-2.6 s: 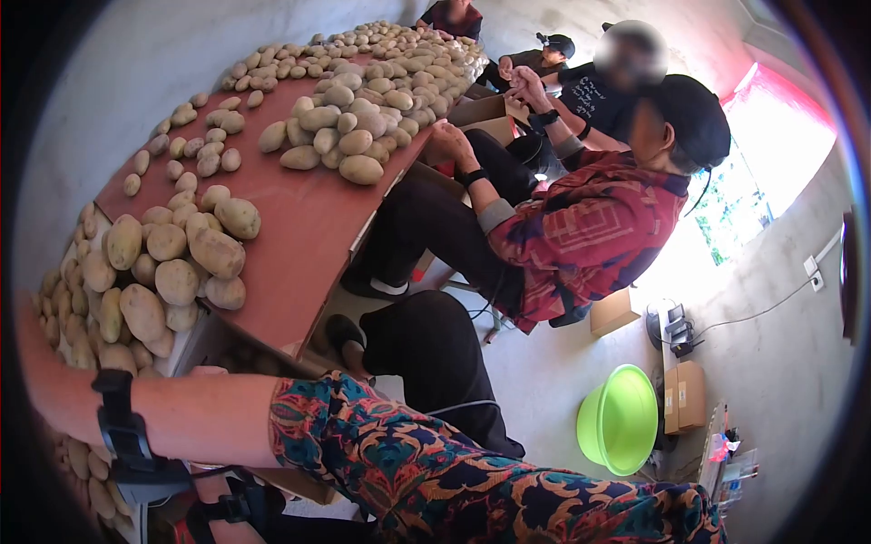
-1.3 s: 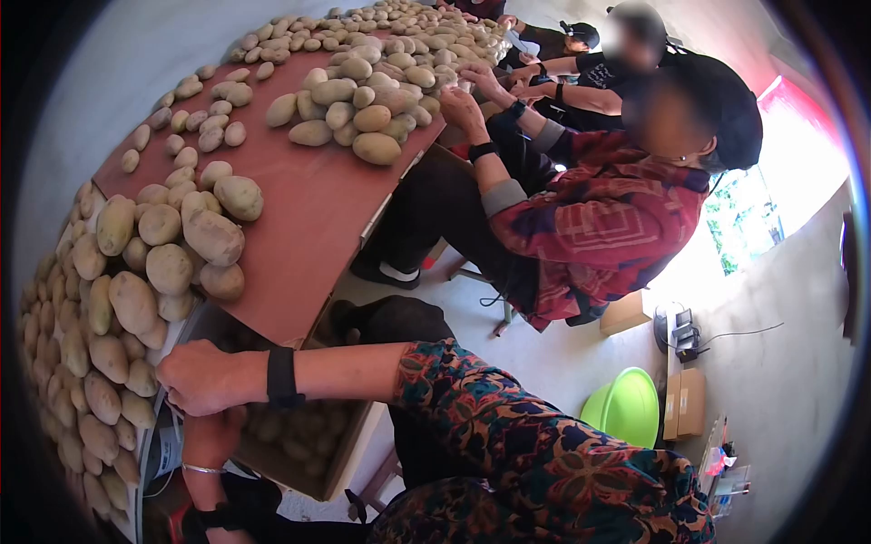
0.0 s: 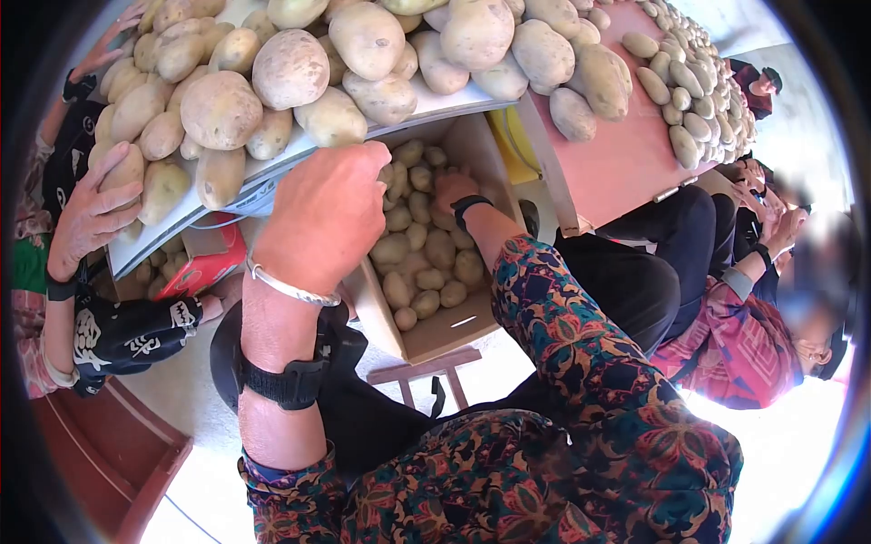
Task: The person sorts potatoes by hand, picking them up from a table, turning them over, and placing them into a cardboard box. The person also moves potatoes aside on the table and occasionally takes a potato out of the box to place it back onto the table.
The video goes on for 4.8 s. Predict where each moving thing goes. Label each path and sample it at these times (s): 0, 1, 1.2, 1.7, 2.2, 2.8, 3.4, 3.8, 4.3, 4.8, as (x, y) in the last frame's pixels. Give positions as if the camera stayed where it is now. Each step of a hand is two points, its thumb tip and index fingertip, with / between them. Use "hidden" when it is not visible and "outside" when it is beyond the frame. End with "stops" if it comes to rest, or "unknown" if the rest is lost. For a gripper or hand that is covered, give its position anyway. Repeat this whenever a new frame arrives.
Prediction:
oblong yellowish potato: hidden hidden hidden hidden (502, 216) (615, 137) (609, 142) stops
small oval tan potato: hidden hidden hidden hidden (533, 271) (626, 180) (675, 141) (631, 39) (593, 22) (593, 22)
left hand: (372, 185)/(375, 164) (406, 216)/(404, 192) (406, 219)/(403, 195) (414, 214)/(408, 196) (412, 209)/(404, 191) (417, 210)/(408, 190) (421, 209)/(412, 192) (422, 206)/(415, 191) (405, 205)/(398, 194) (386, 186)/(383, 170)
right hand: (441, 193)/(442, 171) (426, 242)/(427, 236) (420, 236)/(422, 231) (422, 243)/(425, 237) (499, 261)/(509, 186) (626, 147)/(630, 133) (696, 123)/(678, 118) (624, 5)/(613, 8) (615, 0)/(613, 0) (444, 245)/(456, 231)

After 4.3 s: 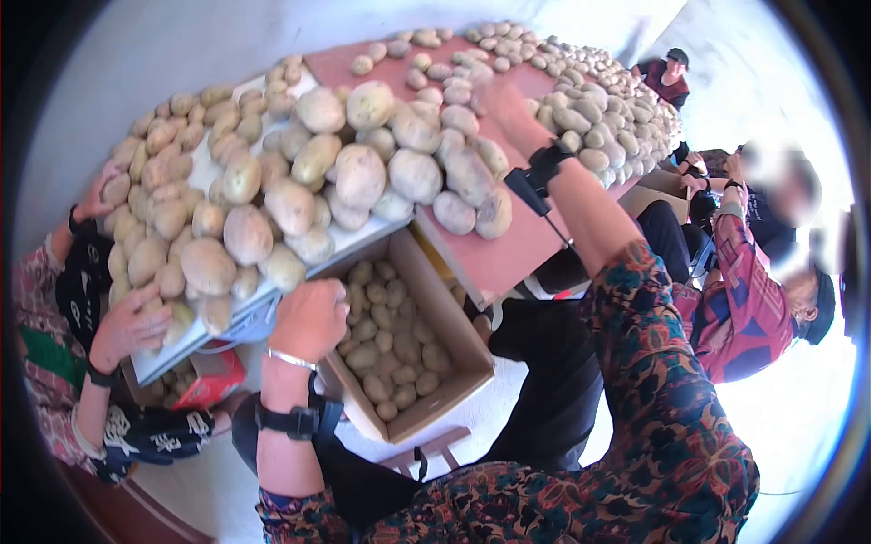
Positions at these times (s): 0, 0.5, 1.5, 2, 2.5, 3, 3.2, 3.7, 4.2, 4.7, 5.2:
pale oval potato: hidden hidden hidden hidden hidden hidden hidden hidden (407, 215) (428, 83) (413, 99)
pale yellowish potato: hidden hidden hidden hidden hidden hidden hidden hidden (403, 163) (449, 58) (431, 71)
left hand: (341, 308)/(336, 303) (323, 297)/(322, 287) (309, 289)/(307, 282) (312, 287)/(312, 280) (313, 286)/(315, 283) (327, 293)/(326, 284) (327, 293)/(326, 284) (326, 286)/(325, 278) (311, 273)/(309, 267) (318, 269)/(317, 263) (323, 271)/(322, 267)
right hand: (472, 89)/(473, 88) (379, 333)/(389, 322) (361, 320)/(361, 297) (406, 360)/(411, 349) (385, 336)/(385, 325) (372, 333)/(370, 322) (376, 330)/(374, 319) (385, 346)/(378, 334) (429, 251)/(403, 198) (431, 95)/(431, 72) (430, 87)/(414, 79)

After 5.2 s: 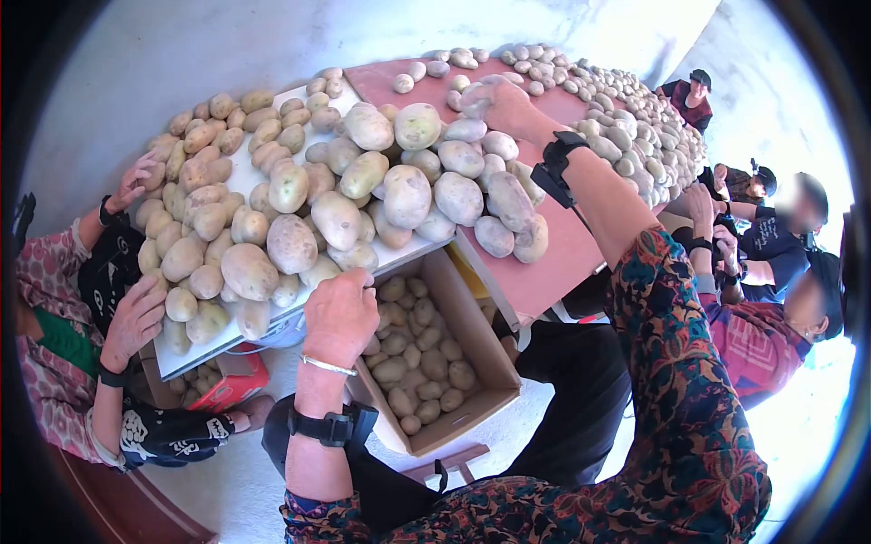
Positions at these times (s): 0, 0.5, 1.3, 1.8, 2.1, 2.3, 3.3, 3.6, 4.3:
pale yellowish potato: (478, 98) (493, 124) hidden hidden hidden hidden hidden hidden hidden
large pale blemished potato: hidden hidden hidden hidden hidden hidden hidden (399, 312) (292, 255)
left hand: (369, 291)/(366, 286) (370, 292)/(368, 285) (354, 292)/(353, 289) (338, 295)/(338, 290) (346, 296)/(344, 291) (352, 300)/(349, 296) (369, 309)/(365, 300) (388, 355)/(382, 308) (293, 260)/(293, 249)
right hand: (477, 115)/(461, 105) (503, 125)/(502, 109) (491, 139)/(486, 130) (419, 350)/(420, 340) (363, 335)/(361, 318) (353, 336)/(360, 312) (386, 357)/(396, 336) (393, 334)/(392, 301) (365, 241)/(360, 190)

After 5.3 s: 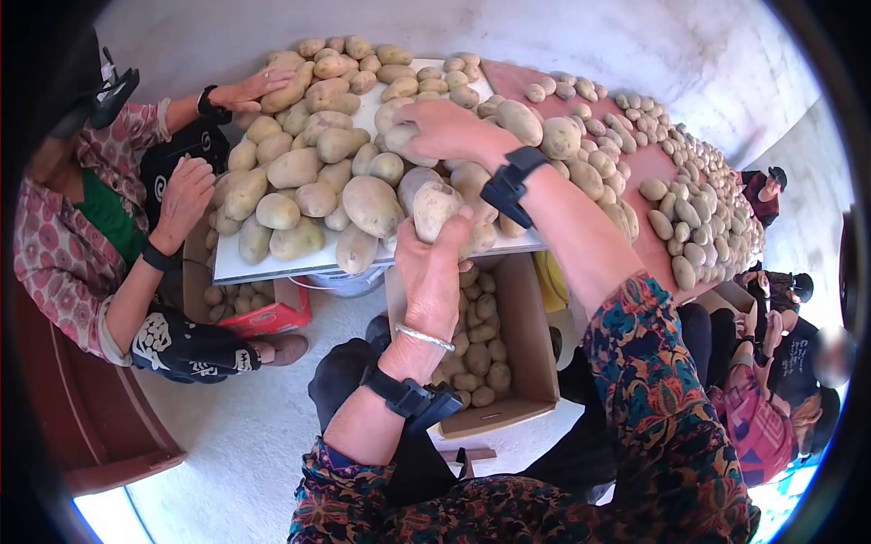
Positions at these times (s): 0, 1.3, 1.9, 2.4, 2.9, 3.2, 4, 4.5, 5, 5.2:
large pale blemished potato: (437, 211) (471, 135) hidden hidden (473, 135) stops
large greenish potato: hidden hidden hidden hidden hidden (462, 352) (457, 177) stops
left hand: (465, 209)/(443, 208) (470, 238)/(459, 204) (407, 210)/(394, 189) (414, 205)/(405, 181) (432, 209)/(422, 190) (419, 207)/(408, 190) (414, 203)/(411, 186) (420, 202)/(415, 189) (412, 194)/(407, 180) (422, 192)/(419, 176)
right hand: (412, 147)/(397, 121) (484, 120)/(492, 118) (500, 270)/(496, 283) (445, 357)/(446, 351) (439, 365)/(449, 356) (461, 342)/(452, 350) (466, 204)/(480, 169) (504, 267)/(504, 262) (470, 360)/(474, 358) (436, 375)/(442, 375)

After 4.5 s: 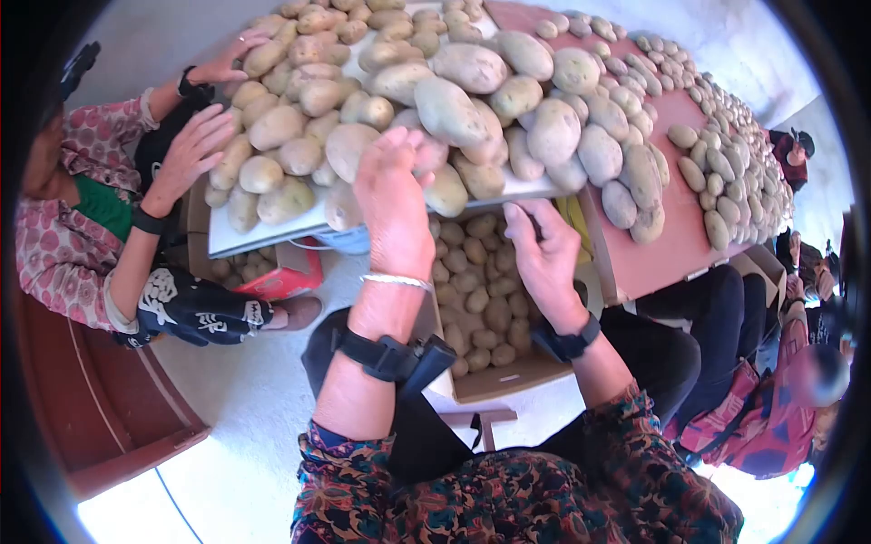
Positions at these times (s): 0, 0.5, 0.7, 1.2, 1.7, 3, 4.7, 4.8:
large oval tan potato: hidden hidden hidden (456, 330) (472, 259) (391, 119) stops
left hand: (402, 140)/(401, 128) (392, 132)/(391, 120) (400, 127)/(400, 112) (392, 133)/(398, 117) (325, 154)/(324, 145) (354, 130)/(362, 108) (354, 118)/(353, 105) (354, 118)/(352, 103)
right hand: (510, 210)/(511, 206) (488, 316)/(493, 315) (450, 333)/(458, 333) (457, 321)/(451, 319) (485, 251)/(470, 235) (476, 178)/(468, 138) (486, 307)/(498, 303) (482, 309)/(496, 301)

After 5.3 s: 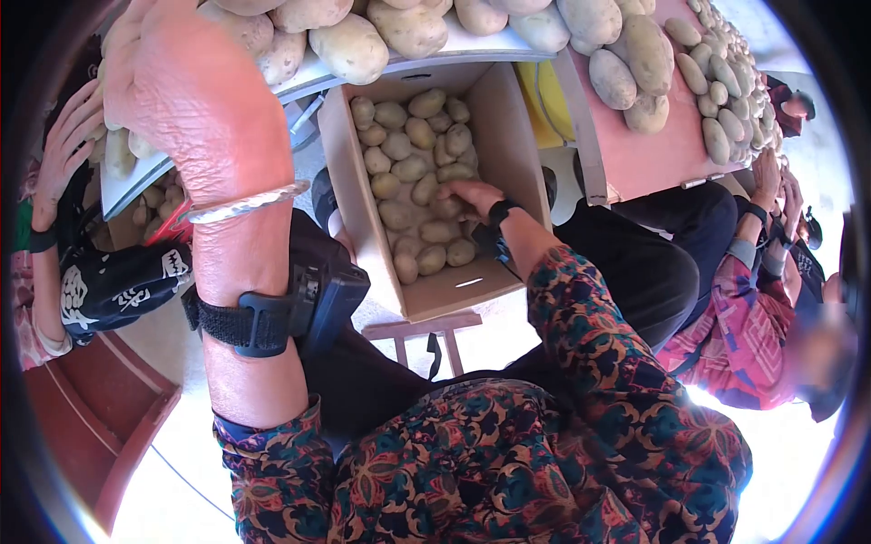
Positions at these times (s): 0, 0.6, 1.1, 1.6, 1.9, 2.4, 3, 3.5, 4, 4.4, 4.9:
large oblong dusty potato: (450, 200) (509, 165) (614, 39) (618, 30) (623, 39) (605, 32) (611, 34) (619, 44) (659, 19) outside outside
right hand: (443, 184)/(442, 190) (542, 181)/(499, 166) (658, 67)/(589, 26) (651, 82)/(631, 41) (665, 92)/(639, 46) (640, 105)/(679, 41) (607, 105)/(667, 41) (610, 82)/(643, 32) (644, 27)/(677, 26) outside outside

